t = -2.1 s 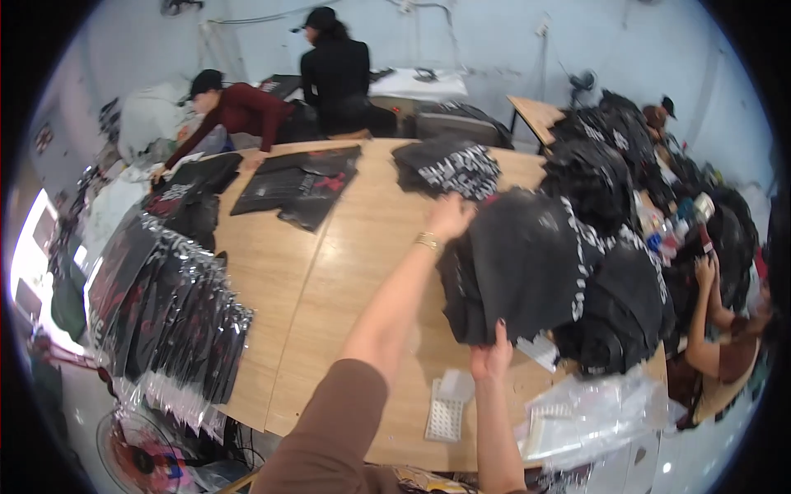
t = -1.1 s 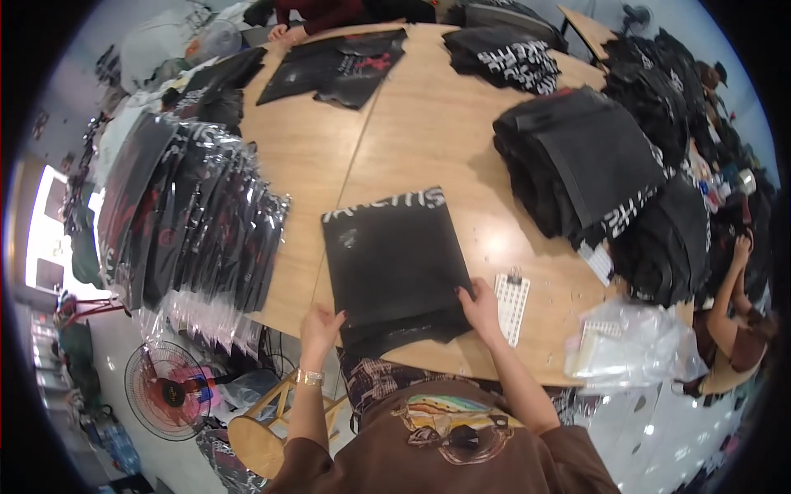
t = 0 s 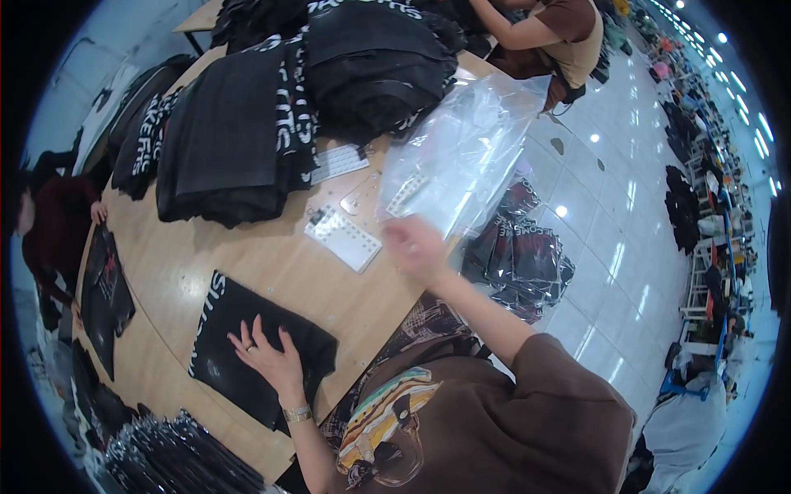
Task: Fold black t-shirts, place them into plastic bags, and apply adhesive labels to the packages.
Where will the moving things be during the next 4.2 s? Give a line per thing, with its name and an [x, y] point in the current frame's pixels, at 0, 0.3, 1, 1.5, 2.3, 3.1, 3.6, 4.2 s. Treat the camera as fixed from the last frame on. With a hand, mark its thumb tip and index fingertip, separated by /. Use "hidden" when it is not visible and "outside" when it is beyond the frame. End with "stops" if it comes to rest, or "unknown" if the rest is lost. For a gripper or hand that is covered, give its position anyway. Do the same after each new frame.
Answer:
folded black t-shirt with white lettering: [262, 350] [255, 351] [255, 351] [255, 351] [255, 351] [257, 355] [250, 340] [244, 342]
clear plastic bag: hidden hidden [457, 164] [455, 151] [126, 421] [181, 418] [202, 460] [248, 437]
left hand: [282, 332]/[257, 321] [399, 254]/[400, 236] [474, 204]/[476, 196] [483, 141]/[487, 138] [105, 458]/[99, 447] [168, 444]/[166, 445] [152, 462]/[133, 448] [267, 365]/[231, 370]
right hand: [394, 235]/[392, 227] [520, 183]/[523, 181] [516, 175]/[500, 176] [493, 189]/[504, 176] [398, 190]/[390, 159] [320, 384]/[305, 381] [257, 340]/[259, 336] [261, 349]/[258, 339]

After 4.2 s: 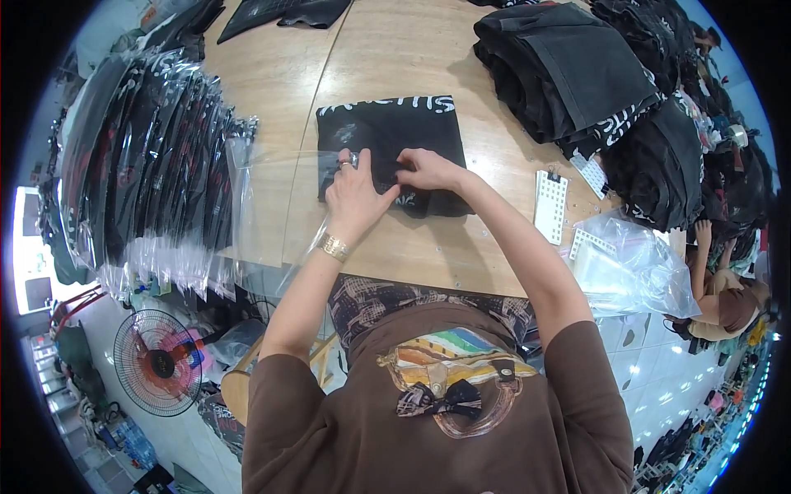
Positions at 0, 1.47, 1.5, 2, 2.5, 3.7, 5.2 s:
folded black t-shirt with white lettering: [393, 153] [389, 150] [388, 149] [384, 141] [383, 134] [398, 210] [398, 210]
clear plastic bag: [290, 204] [288, 199] [287, 199] [285, 199] [285, 202] [306, 133] [364, 107]
left hand: [394, 189]/[365, 153] [370, 217]/[372, 160] [370, 215]/[371, 160] [377, 184]/[366, 157] [372, 184]/[366, 152] [225, 149]/[234, 133] [399, 157]/[401, 148]
right hand: [399, 175]/[402, 166] [394, 171]/[394, 162] [394, 170]/[395, 160] [401, 178]/[407, 153] [404, 167]/[396, 146] [419, 133]/[380, 154] [465, 115]/[437, 123]

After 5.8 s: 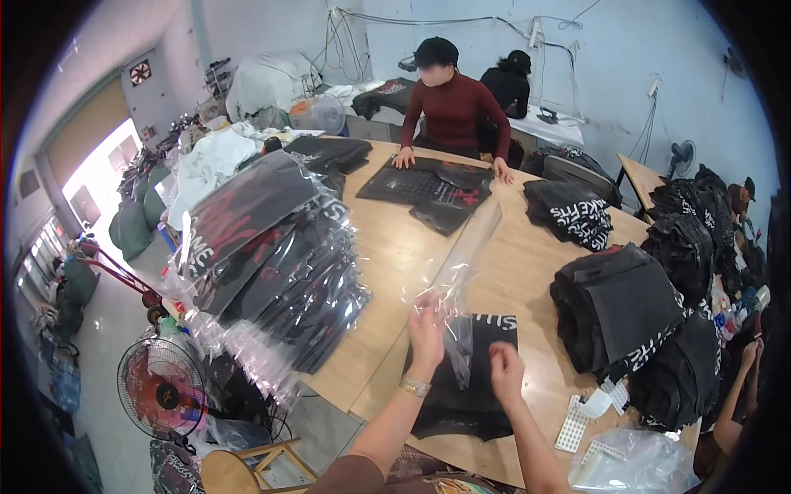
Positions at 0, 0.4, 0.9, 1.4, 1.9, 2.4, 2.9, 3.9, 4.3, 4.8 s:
clear plastic bag: [460, 290] [461, 303] [482, 327] [480, 339] [471, 344] [471, 347] [473, 350] [484, 299] [493, 298] [494, 293]
left hand: [431, 306]/[431, 296] [404, 334]/[403, 330] [434, 355]/[422, 347] [433, 372]/[427, 359] [437, 389]/[436, 368] [434, 380]/[430, 370] [434, 378]/[427, 377] [441, 308]/[435, 309] [455, 304]/[445, 302] [460, 324]/[456, 302]
right hand: [491, 357]/[488, 347] [460, 420]/[464, 400] [506, 358]/[510, 354] [511, 361]/[517, 353] [526, 368]/[525, 367] [523, 366]/[526, 378] [523, 390]/[538, 369] [522, 342]/[527, 345] [524, 350]/[528, 350] [524, 348]/[532, 351]

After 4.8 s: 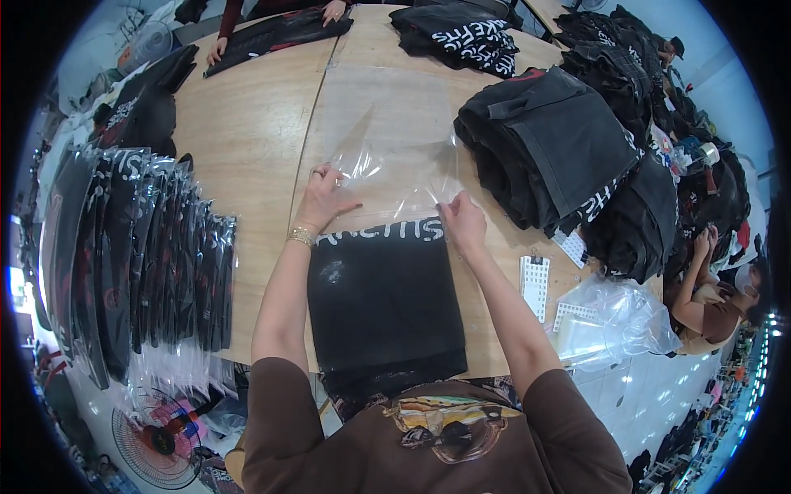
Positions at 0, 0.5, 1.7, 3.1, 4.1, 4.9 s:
clear plastic bag: [386, 151] [388, 152] [398, 161] [306, 148] [367, 148] [379, 150]
left hand: [356, 203]/[339, 178] [348, 203]/[336, 170] [342, 195]/[334, 192] [311, 228]/[315, 226] [312, 225]/[321, 234] [422, 221]/[417, 219]
right hand: [445, 207]/[456, 209] [448, 227]/[453, 228] [453, 241]/[452, 245] [335, 219]/[335, 210] [449, 192]/[451, 193] [450, 204]/[450, 207]

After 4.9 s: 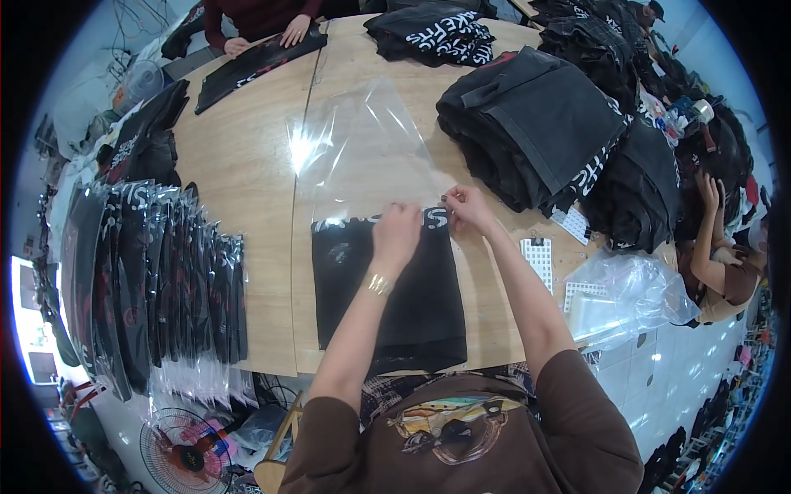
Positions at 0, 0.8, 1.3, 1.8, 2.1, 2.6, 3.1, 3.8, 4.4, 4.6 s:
folded black t-shirt with white lettering: [388, 289] [380, 306] stops
clear plastic bag: [368, 154] [361, 155] [356, 160] [362, 159] [366, 156] [372, 173] [374, 200] [379, 208] [377, 210] [371, 214]
left hand: [418, 217]/[413, 215] [367, 213]/[349, 197] [315, 232]/[300, 224] [314, 236]/[311, 235] [315, 238]/[316, 238] [315, 266]/[317, 262] [323, 298]/[324, 295] [322, 216]/[318, 216] [309, 266]/[309, 268] [318, 295]/[320, 294]
right hand: [445, 198]/[446, 201] [445, 208]/[450, 211] [442, 204]/[446, 207] [440, 204]/[448, 211] [457, 212]/[456, 223] [462, 237]/[462, 246] [471, 268]/[472, 275] [469, 280]/[471, 285] stops

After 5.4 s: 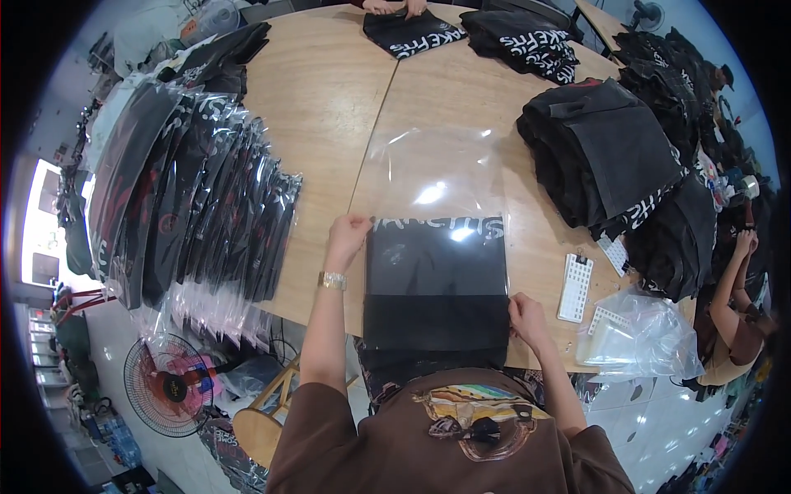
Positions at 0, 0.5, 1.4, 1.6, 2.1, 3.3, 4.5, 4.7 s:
folded black t-shirt with white lettering: [436, 296] [436, 296] [441, 243] [448, 268] [443, 206] [445, 193] stops
clear plastic bag: [436, 212] [439, 207] [435, 169] [444, 194] [438, 159] [461, 208] [446, 206] [448, 211]
left hand: [364, 217]/[365, 224] [377, 209]/[366, 202] [365, 253]/[363, 256] [374, 273]/[371, 275] [369, 245]/[370, 252] [440, 290]/[433, 269] [396, 299]/[398, 313] [402, 296]/[403, 308]
right hand: [511, 301]/[509, 308] [509, 301]/[509, 305] [512, 257]/[513, 260] [518, 267]/[518, 271] [521, 263]/[520, 268] [544, 277]/[549, 270] [414, 314]/[407, 307] [418, 314]/[409, 306]

